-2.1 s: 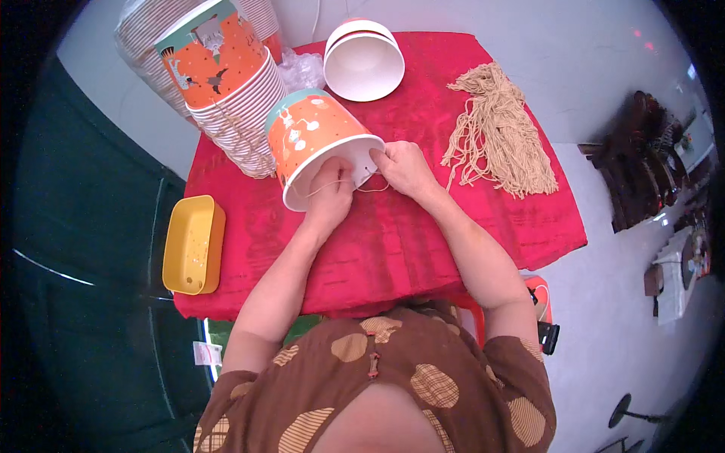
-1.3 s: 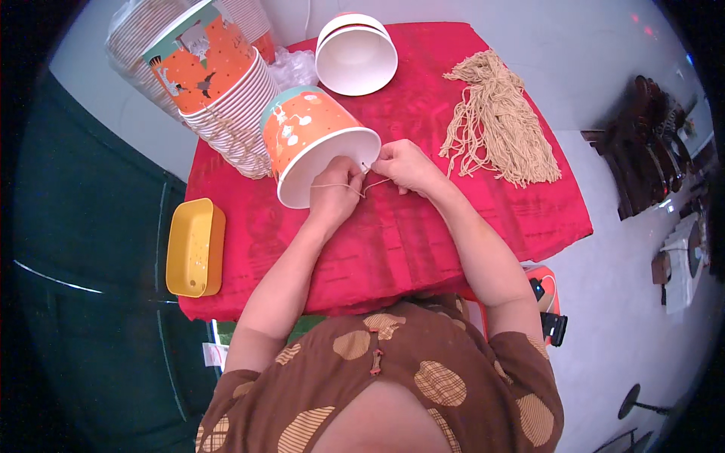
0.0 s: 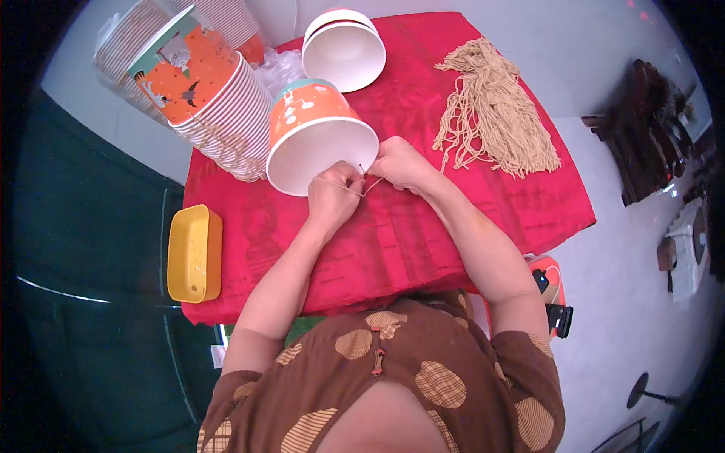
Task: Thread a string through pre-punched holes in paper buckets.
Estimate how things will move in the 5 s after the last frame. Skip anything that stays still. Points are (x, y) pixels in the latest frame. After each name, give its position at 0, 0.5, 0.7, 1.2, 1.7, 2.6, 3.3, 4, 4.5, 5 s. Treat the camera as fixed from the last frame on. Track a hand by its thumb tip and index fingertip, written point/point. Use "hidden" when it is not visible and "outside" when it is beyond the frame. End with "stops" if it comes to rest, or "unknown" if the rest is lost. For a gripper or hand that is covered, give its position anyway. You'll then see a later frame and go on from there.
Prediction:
orange printed paper bucket: (318, 133) (318, 132) (320, 132) (318, 131) (369, 66) (312, 96) (318, 98) (315, 107) (342, 110) (357, 103)
beige string: (361, 194) (361, 193) (363, 192) (361, 192) (368, 123) (350, 168) (354, 188) (346, 185) (375, 178) (373, 159)
left hand: (360, 181)/(357, 180) (357, 181)/(353, 182) (358, 180)/(355, 182) (355, 180)/(353, 180) (338, 180)/(348, 163) (310, 148)/(323, 156) (314, 149)/(328, 154) (321, 155)/(329, 155) (340, 169)/(343, 160) (339, 161)/(322, 147)
right hand: (369, 170)/(374, 176) (373, 169)/(379, 176) (373, 170)/(380, 176) (367, 166)/(376, 173) (398, 115)/(396, 128) (390, 124)/(391, 118) (375, 132)/(378, 129) (370, 135)/(373, 136) (400, 112)/(405, 123) (415, 108)/(413, 91)

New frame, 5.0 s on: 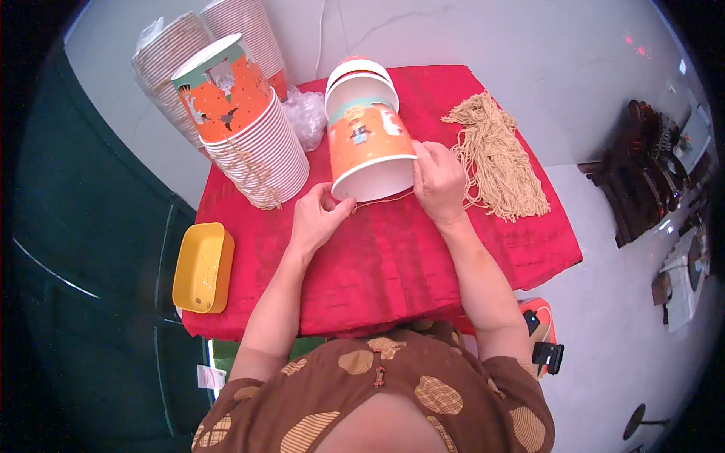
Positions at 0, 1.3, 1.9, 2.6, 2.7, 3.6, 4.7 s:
orange printed paper bucket: (370, 149) (364, 170) (370, 177) (328, 142) (327, 143) (333, 146) (358, 155)
beige string: (381, 200) (400, 244) (366, 217) (327, 187) (325, 187) (335, 186) (368, 186)
left hand: (350, 200)/(335, 186) (347, 209)/(340, 196) (352, 213)/(348, 201) (335, 190)/(345, 203) (334, 190)/(343, 203) (335, 193)/(344, 205) (352, 205)/(349, 216)
right hand: (421, 157)/(420, 143) (374, 193)/(370, 175) (400, 205)/(383, 185) (361, 200)/(359, 203) (362, 201)/(361, 204) (370, 189)/(368, 202) (368, 212)/(371, 225)

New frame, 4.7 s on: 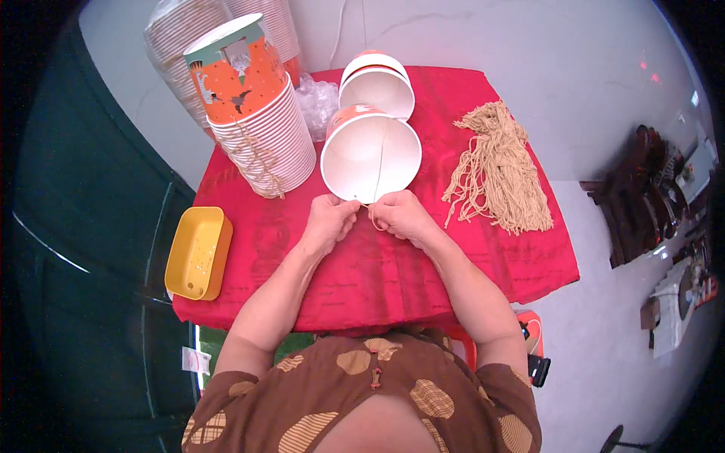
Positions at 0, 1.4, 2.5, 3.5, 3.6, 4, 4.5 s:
orange printed paper bucket: (369, 152) (380, 158) (392, 129) (304, 198) (330, 206) (308, 195) (327, 186)
beige string: (377, 183) (382, 201) (404, 203) (318, 282) (315, 283) (326, 258) (341, 247)
left hand: (358, 201)/(355, 212) (352, 209)/(350, 220) (313, 167)/(315, 157) (268, 242)/(213, 202) (235, 243)/(191, 203) (282, 228)/(267, 207) (282, 227)/(281, 212)
right hand: (374, 210)/(376, 223) (412, 197)/(427, 214) (435, 161)/(442, 146) (373, 201)/(374, 168) (379, 196)/(380, 164) (367, 199)/(371, 182) (375, 187)/(373, 201)

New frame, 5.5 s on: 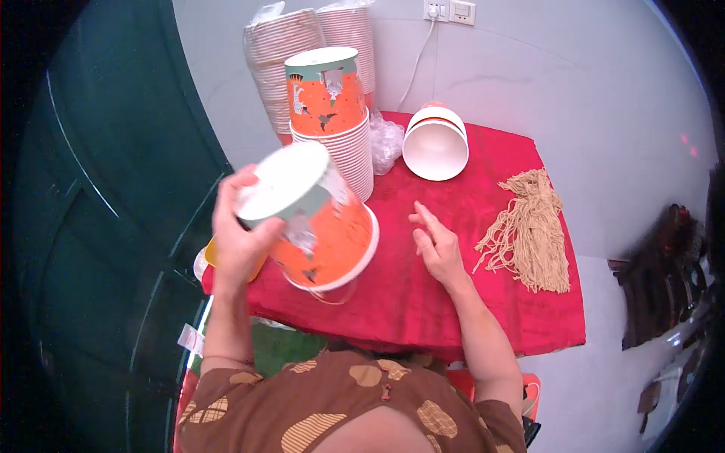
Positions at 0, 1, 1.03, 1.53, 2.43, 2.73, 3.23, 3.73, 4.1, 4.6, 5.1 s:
orange printed paper bucket: (310, 215) (295, 41) (296, 41) (321, 55) (322, 72) (322, 72) (322, 74) (324, 75) stops
beige string: (332, 301) (315, 150) (315, 146) (313, 99) (316, 116) (316, 117) hidden hidden hidden hidden hidden
left hand: (280, 221)/(258, 178) (274, 11)/(250, 1) (278, 10)/(253, 1) (323, 25)/(290, 5) (330, 42)/(297, 22) (330, 43)/(297, 23) (330, 43)/(297, 23) (329, 45)/(299, 23) (329, 46)/(299, 25) (329, 51)/(297, 29) (329, 54)/(298, 33)
right hand: (416, 232)/(420, 204) (415, 238)/(413, 219) (414, 238)/(413, 219) (411, 243)/(409, 226) (407, 243)/(406, 231) stops

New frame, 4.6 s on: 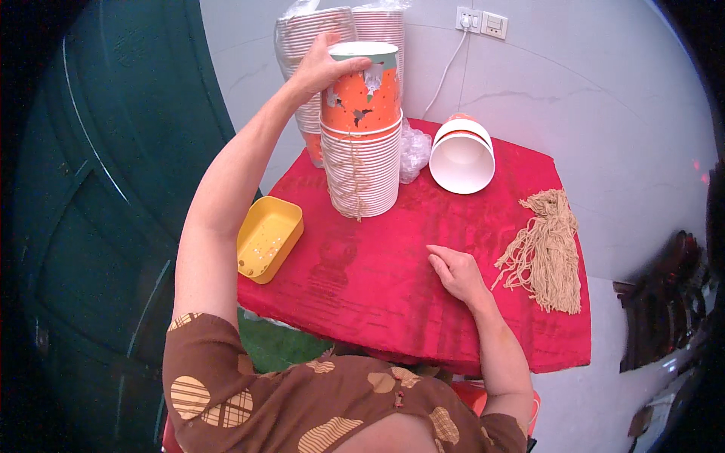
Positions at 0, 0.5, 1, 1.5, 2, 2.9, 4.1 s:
orange printed paper bucket: (461, 162) (461, 162) (461, 162) (461, 162) (467, 164) (453, 159) (455, 181)
left hand: (369, 64)/(334, 35) (369, 67)/(335, 40) (366, 73)/(346, 61) (357, 75)/(319, 33) (458, 148)/(462, 139) (439, 131)/(453, 118) (437, 154)/(442, 149)
right hand: (432, 258)/(431, 248) (431, 260)/(430, 249) (431, 262)/(430, 252) (430, 258)/(429, 249) (419, 262)/(421, 258) (416, 265)/(425, 267) (415, 268)/(420, 267)

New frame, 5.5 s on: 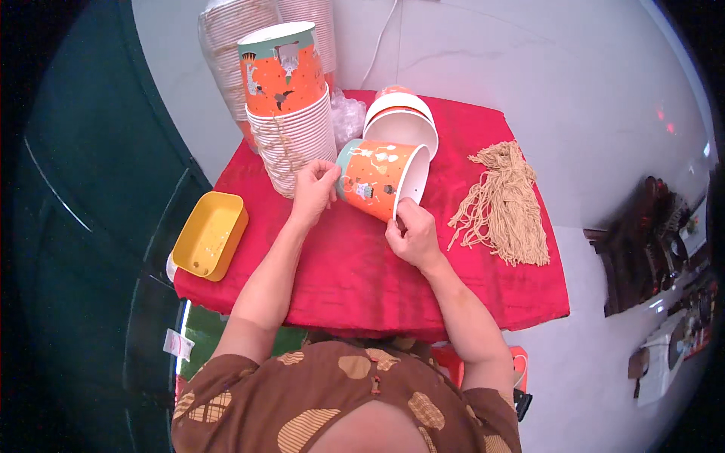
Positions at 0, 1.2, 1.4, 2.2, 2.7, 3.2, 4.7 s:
orange printed paper bucket: (383, 179) (359, 201) stops
beige string: hidden hidden hidden hidden hidden (481, 228) (440, 261)
left hand: (338, 166)/(337, 170) (289, 152)/(306, 165) (287, 150)/(303, 162) (287, 194)/(293, 183) (324, 230)/(327, 202) (331, 228)/(325, 218) (347, 256)/(346, 248)
right hand: (392, 222)/(398, 220) (425, 217)/(427, 198) (491, 229)/(491, 223) (498, 254)/(499, 250) (483, 241)/(483, 237) (480, 238)/(484, 238) (390, 275)/(397, 275)

